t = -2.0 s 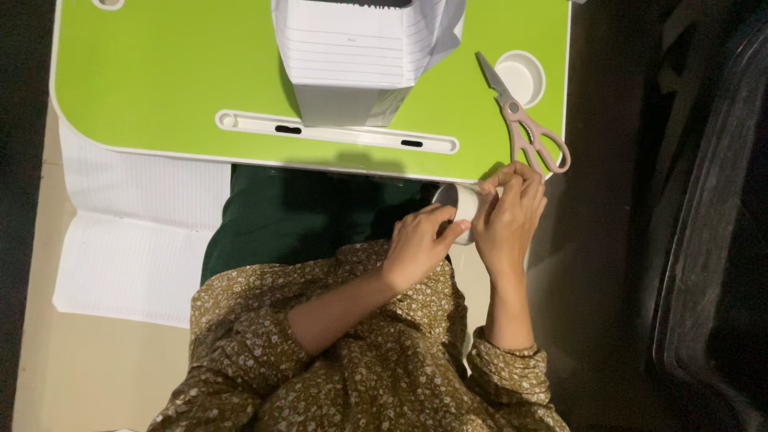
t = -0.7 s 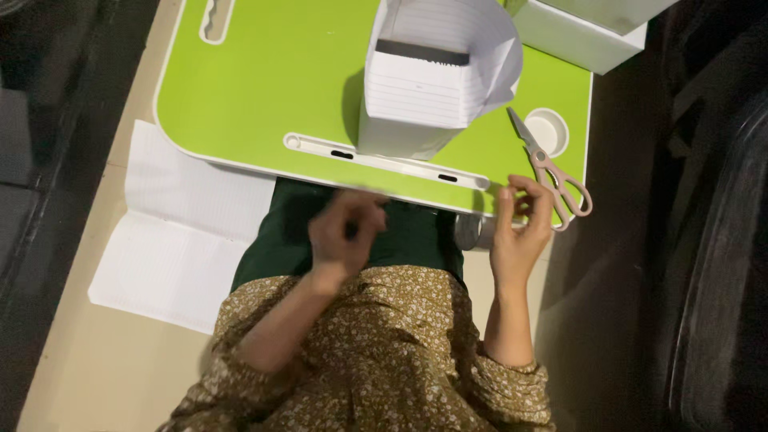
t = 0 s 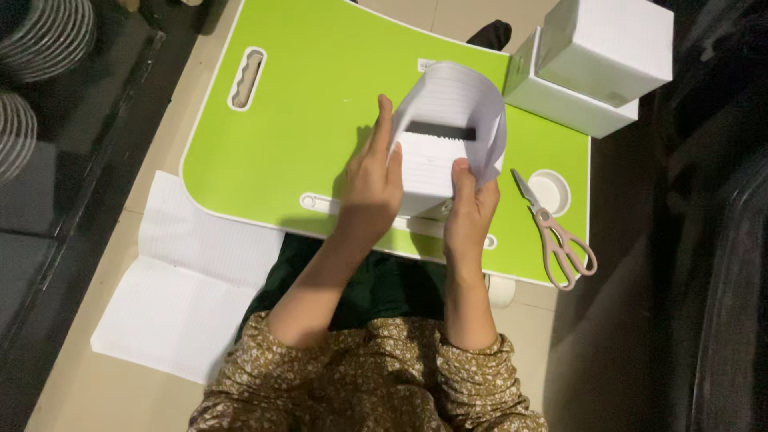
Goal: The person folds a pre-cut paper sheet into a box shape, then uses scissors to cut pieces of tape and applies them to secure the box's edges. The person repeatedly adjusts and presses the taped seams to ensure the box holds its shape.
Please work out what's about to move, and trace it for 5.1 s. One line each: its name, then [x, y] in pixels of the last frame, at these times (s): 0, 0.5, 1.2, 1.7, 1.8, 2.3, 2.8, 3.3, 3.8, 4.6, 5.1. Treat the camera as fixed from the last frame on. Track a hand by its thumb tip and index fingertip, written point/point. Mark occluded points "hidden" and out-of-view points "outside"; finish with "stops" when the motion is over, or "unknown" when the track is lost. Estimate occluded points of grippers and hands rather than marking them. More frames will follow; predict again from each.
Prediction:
piece of clear tape: hidden hidden hidden hidden hidden hidden [415, 254] [418, 242] [410, 266] [400, 267] [407, 264]
left hand: [396, 150]/[379, 99] [422, 153]/[401, 92] [419, 208]/[377, 124] [416, 208]/[374, 130] [416, 209]/[375, 129] [417, 211]/[374, 123] [375, 248]/[334, 200] [409, 267]/[392, 236] [398, 260]/[392, 253] [401, 273]/[389, 261] [395, 266]/[392, 259]
right hand: [462, 164]/[457, 158] [466, 168]/[483, 121] [463, 207]/[470, 189] [424, 266]/[431, 250] [421, 270]/[426, 256] [414, 263]/[417, 258] [419, 256]/[425, 250] [433, 240]/[444, 240] [412, 268]/[437, 258] [435, 256]/[406, 269] [418, 257]/[418, 262]

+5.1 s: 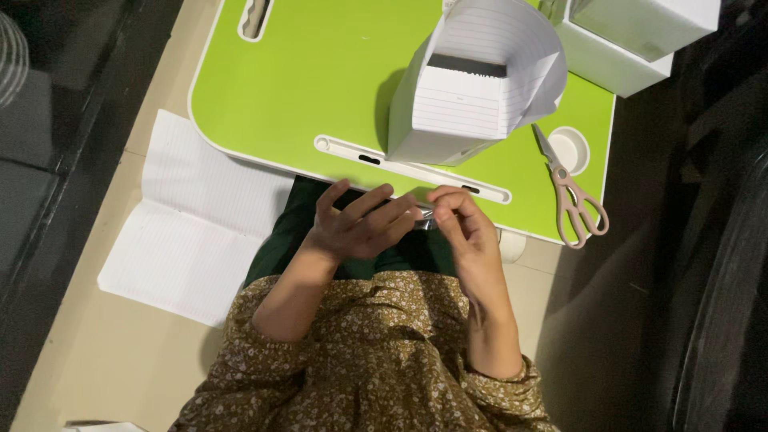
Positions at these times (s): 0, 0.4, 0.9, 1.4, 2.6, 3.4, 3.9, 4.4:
box wrapped in lined paper: [470, 84] [470, 84] [470, 84] [474, 67] [471, 72] [462, 72] [466, 71] [476, 70]
piece of clear tape: [426, 216] [443, 209] [509, 146] [473, 68] [470, 69] [464, 69] hidden hidden
left hand: [413, 218]/[411, 210] [425, 207]/[425, 194] [473, 187]/[479, 142] [489, 183]/[476, 114] [488, 175]/[474, 124] [487, 166]/[474, 116] [473, 172]/[471, 123] [476, 171]/[477, 110]
right hand: [438, 209]/[437, 215] [462, 204]/[465, 205] [549, 124]/[549, 131] [499, 63]/[510, 68] [488, 64]/[505, 69] [470, 77]/[504, 74] [492, 93]/[482, 70] [529, 94]/[499, 65]

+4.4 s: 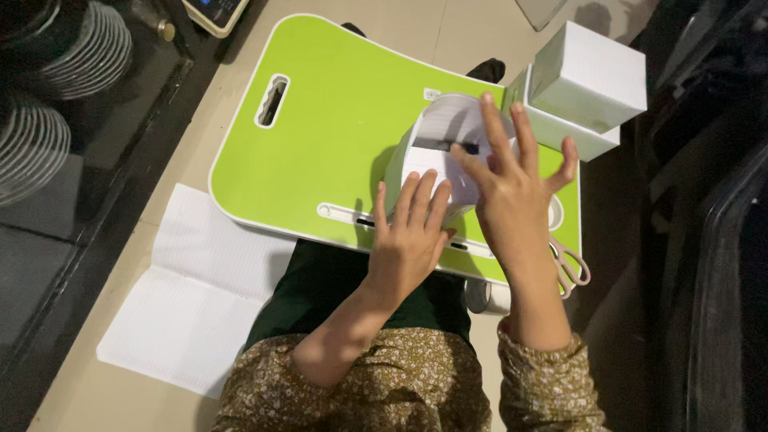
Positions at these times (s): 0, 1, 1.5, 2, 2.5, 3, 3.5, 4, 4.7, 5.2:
box wrapped in lined paper: [437, 156] [443, 171] [447, 175] [441, 182] [437, 192] [444, 197] [448, 194] [449, 192] [421, 189] [420, 197]
left hand: [451, 233]/[444, 184] [429, 231]/[379, 161] [426, 267]/[430, 214] [391, 199]/[388, 138] [411, 202]/[395, 127] [436, 204]/[405, 147] [435, 198]/[407, 150] [428, 182]/[409, 156] [390, 161]/[386, 143] [381, 154]/[395, 142]
right hand: [484, 170]/[457, 150] [457, 212]/[488, 190] [425, 216]/[528, 199] [440, 223]/[533, 172] [446, 229]/[505, 172] [459, 209]/[472, 185] [471, 195]/[479, 178] [479, 193]/[477, 176] [428, 235]/[489, 186] [463, 170]/[474, 146]

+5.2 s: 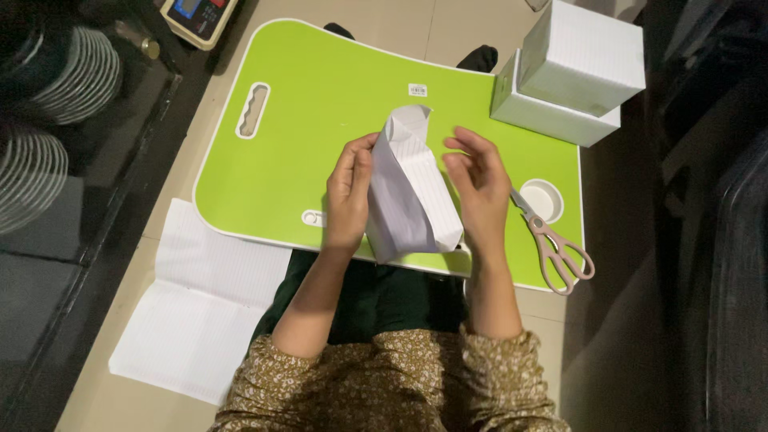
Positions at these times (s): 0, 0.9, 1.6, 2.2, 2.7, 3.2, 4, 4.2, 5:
box wrapped in lined paper: [408, 192] [415, 200] [417, 204] [423, 206] [415, 211] [423, 217] [418, 219] [415, 218] [420, 195]
left hand: [363, 152]/[378, 138] [376, 151]/[401, 141] [385, 152]/[402, 146] [388, 165]/[405, 154] [375, 198]/[372, 177] [370, 208]/[380, 175] [365, 171]/[370, 190] [352, 179]/[366, 196] [395, 238]/[373, 146]
right hand: [448, 162]/[459, 136] [423, 148]/[439, 147] [418, 132]/[424, 131] [487, 134]/[479, 111] [381, 287]/[479, 238] [438, 249]/[483, 176] [485, 207]/[478, 199] [484, 200]/[477, 200] [397, 267]/[412, 223]

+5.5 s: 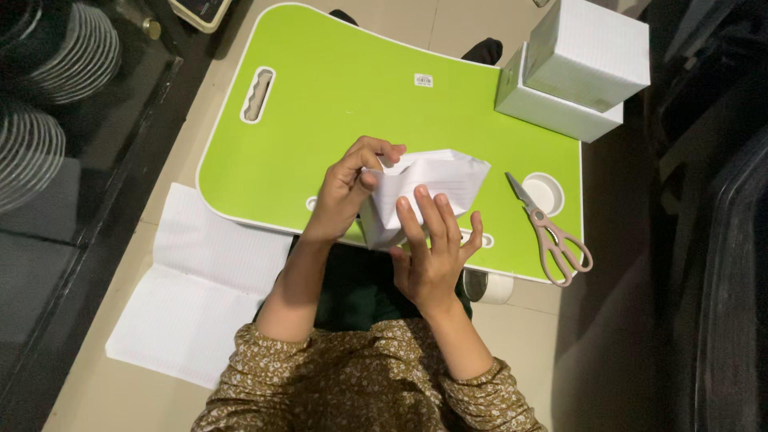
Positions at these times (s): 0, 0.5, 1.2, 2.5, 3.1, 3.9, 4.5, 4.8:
left hand: [371, 179]/[376, 183] [363, 173]/[365, 189] [396, 188]/[365, 142] [393, 192]/[367, 138] stops
right hand: [391, 239]/[401, 201] [379, 229]/[398, 195] [385, 243]/[397, 189] [448, 178]/[455, 151] [447, 171]/[459, 143] [447, 181]/[461, 159] [464, 175]/[462, 186] [462, 172]/[477, 157]

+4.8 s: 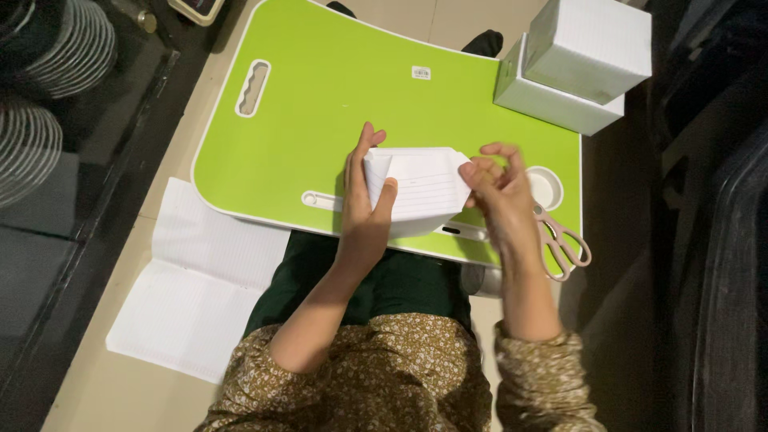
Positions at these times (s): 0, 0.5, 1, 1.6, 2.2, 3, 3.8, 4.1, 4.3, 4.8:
left hand: [390, 185]/[368, 127] [390, 184]/[367, 128] [392, 187]/[368, 128] [391, 179]/[364, 123] [380, 175]/[361, 116] [358, 148]/[359, 157] [352, 151]/[351, 162] [356, 161]/[355, 170] [353, 162]/[350, 166] [354, 197]/[366, 170]
right hand: [464, 166]/[479, 151] [462, 169]/[459, 144] [473, 163]/[466, 143] [410, 212]/[412, 169] [383, 215]/[384, 169] [356, 211]/[380, 169] [364, 214]/[374, 175] [377, 214]/[368, 180] [370, 213]/[371, 168] [367, 218]/[377, 173]

